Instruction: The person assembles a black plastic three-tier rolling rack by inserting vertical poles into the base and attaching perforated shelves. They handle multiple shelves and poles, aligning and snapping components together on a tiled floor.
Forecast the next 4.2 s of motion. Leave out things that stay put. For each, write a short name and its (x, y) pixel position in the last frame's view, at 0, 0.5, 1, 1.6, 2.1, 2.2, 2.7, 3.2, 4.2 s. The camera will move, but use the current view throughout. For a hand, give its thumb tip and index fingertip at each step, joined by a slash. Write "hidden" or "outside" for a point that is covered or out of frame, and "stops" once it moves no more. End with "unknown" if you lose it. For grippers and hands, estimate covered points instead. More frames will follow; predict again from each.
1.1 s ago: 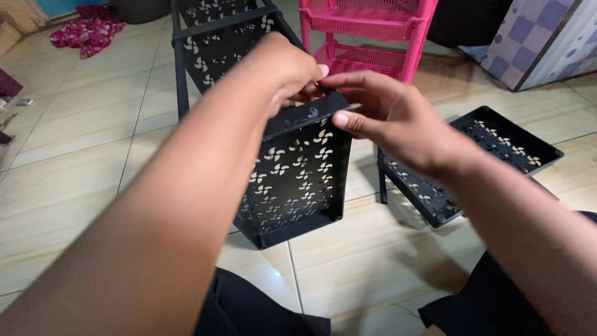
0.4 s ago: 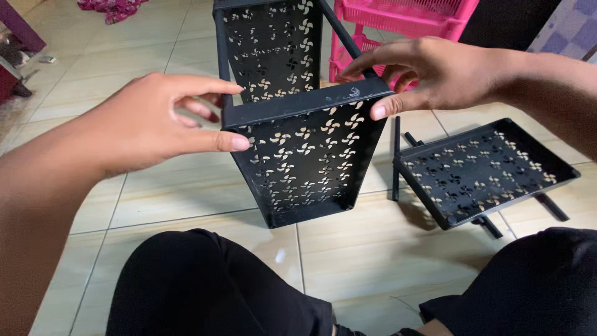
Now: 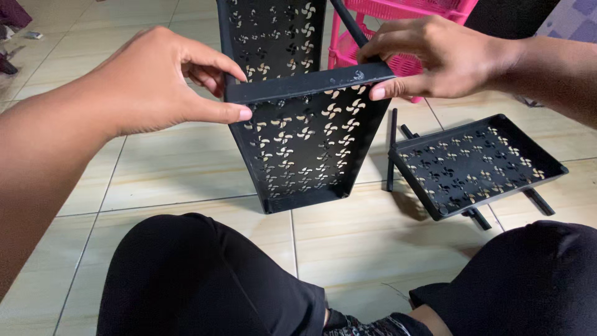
black plastic tiered rack: (289, 79) (290, 70) (287, 63) (269, 68) (286, 83) (282, 83) (281, 90) (284, 85) (272, 68)
black plastic pole: (392, 149) (392, 149) (392, 149) (392, 149) (392, 149) (392, 149) (392, 149) (392, 149) (402, 167)
left hand: (240, 120)/(238, 87) (248, 124)/(236, 45) (244, 115)/(243, 56) (206, 120)/(209, 99) (219, 132)/(237, 153) (203, 116)/(229, 138) (251, 185)/(236, 147) (256, 168)/(234, 116) (306, 107)/(310, 92)
right hand: (378, 100)/(364, 54) (375, 101)/(381, 32) (367, 109)/(378, 47) (373, 125)/(362, 112) (335, 136)/(327, 112) (325, 148)/(321, 121) (386, 144)/(378, 101) (414, 168)/(403, 144) (393, 220)/(397, 235)

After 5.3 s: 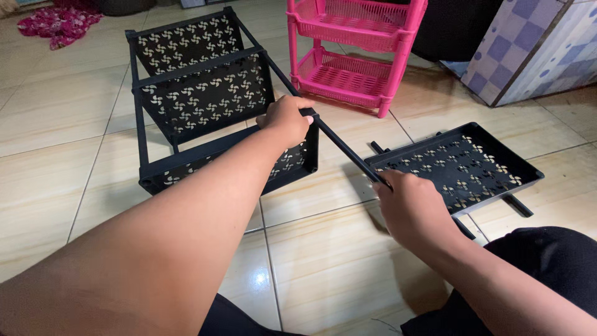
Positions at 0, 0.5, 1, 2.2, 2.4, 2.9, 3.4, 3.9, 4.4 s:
black plastic tiered rack: (210, 98) (211, 108) (208, 107) (207, 114) (208, 111) (203, 103) stops
black plastic pole: (373, 175) (366, 180) (372, 199) (365, 201) (367, 200) (352, 178) (347, 177) (351, 176) (351, 179)
left hand: (310, 121)/(311, 106) (320, 135)/(319, 121) (318, 135)/(319, 119) (319, 132)/(318, 116) (320, 130)/(316, 113) (307, 120)/(307, 104) stops
right hand: (376, 185)/(382, 189) (346, 169)/(354, 180) (335, 159)/(339, 168) (332, 162)/(337, 160) (335, 155)/(334, 162) (311, 131)/(318, 143) (313, 143)/(316, 143) (313, 136)/(312, 145) (321, 131)/(310, 140)

